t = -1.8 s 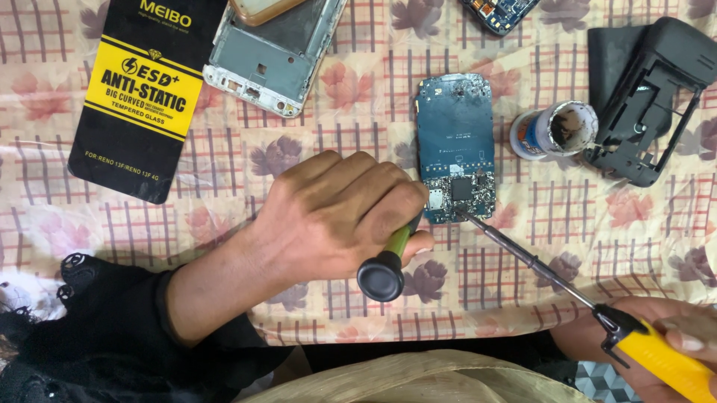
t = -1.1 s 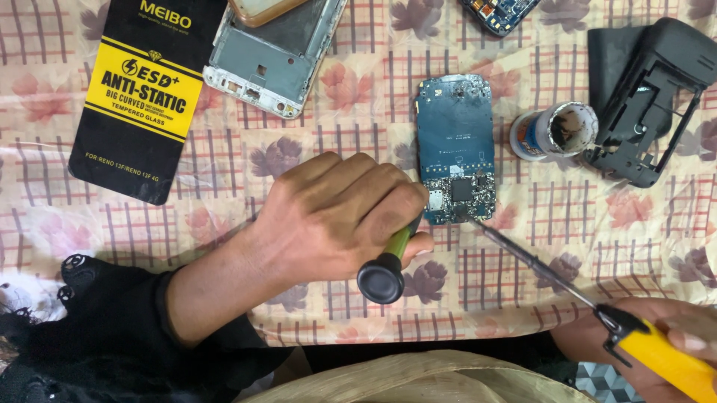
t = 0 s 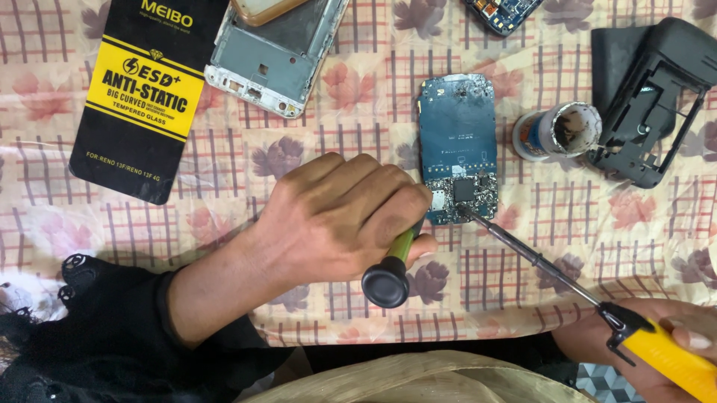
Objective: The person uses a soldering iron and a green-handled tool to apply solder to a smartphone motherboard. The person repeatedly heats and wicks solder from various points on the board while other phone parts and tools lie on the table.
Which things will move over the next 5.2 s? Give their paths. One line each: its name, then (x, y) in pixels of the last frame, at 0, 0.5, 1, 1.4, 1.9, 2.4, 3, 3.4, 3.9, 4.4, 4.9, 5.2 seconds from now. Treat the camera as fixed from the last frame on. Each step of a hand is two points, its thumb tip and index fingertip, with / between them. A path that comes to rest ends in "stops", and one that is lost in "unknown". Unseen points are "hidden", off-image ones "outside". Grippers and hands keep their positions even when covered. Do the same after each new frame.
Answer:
yellow-handled soldering iron: (623, 321) (629, 319) (623, 330) (622, 319) (615, 320) (612, 315) (610, 312) (614, 311) (616, 311) (610, 313) (604, 306) (604, 304)
right hand: (652, 324)/(592, 338) (650, 320)/(591, 331) (649, 317)/(591, 326) (646, 315)/(589, 321) (646, 314)/(590, 318) (644, 311)/(590, 313) (642, 308)/(587, 309) (640, 306)/(584, 305) (639, 305)/(582, 302) stops

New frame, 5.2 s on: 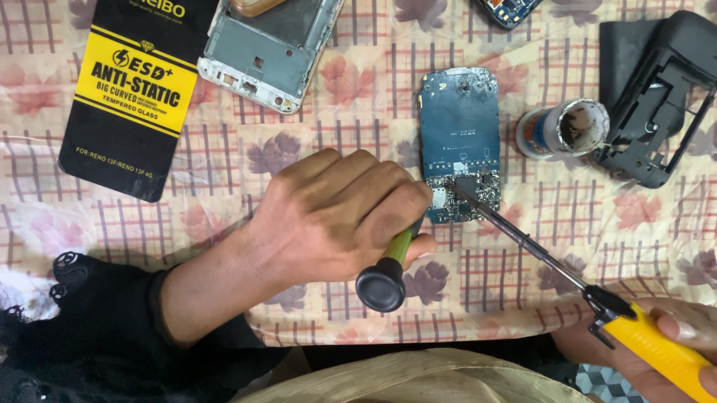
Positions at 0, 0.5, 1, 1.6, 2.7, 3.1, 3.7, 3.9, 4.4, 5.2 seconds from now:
yellow-handled soldering iron: (608, 306) (613, 315) (601, 312) (676, 263) (682, 198) outside (661, 290) (643, 299) (610, 305) (608, 292)
green screwdriver with black cap: (397, 250) (398, 253) (398, 258) (383, 258) (379, 261) (381, 263) (384, 244) (388, 253) (395, 258) (397, 257)
left hand: (445, 244)/(400, 203) (444, 245)/(403, 203) (442, 251)/(405, 208) (420, 244)/(401, 215) (412, 255)/(394, 218) (415, 252)/(395, 216) (421, 238)/(385, 213) (431, 242)/(392, 210) (432, 247)/(397, 210) (434, 248)/(398, 211)
right hand: (645, 309)/(587, 301) (643, 308)/(584, 298) (648, 310)/(587, 296) (675, 321)/(605, 296) (686, 342)/(610, 305) (694, 342)/(613, 303) (682, 323)/(605, 291) (673, 312)/(598, 283) (659, 297)/(589, 273) (652, 295)/(584, 272)

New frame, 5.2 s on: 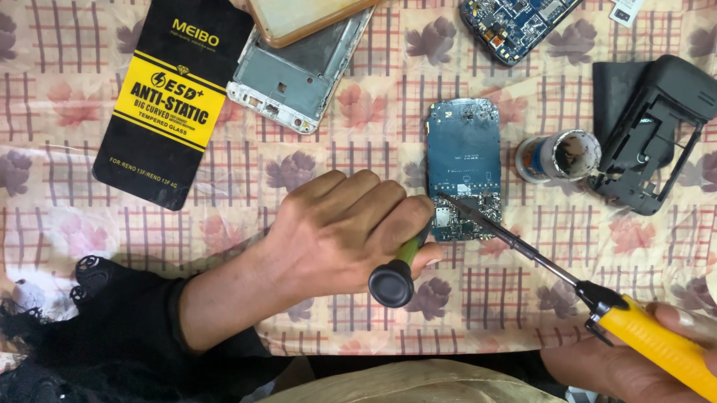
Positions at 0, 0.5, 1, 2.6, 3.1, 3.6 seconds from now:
yellow-handled soldering iron: (600, 301) (602, 301) (597, 298) (621, 299) hidden hidden
right hand: (640, 302)/(578, 283) (641, 303)/(580, 283) (644, 304)/(583, 283) (643, 300)/(596, 283) unknown

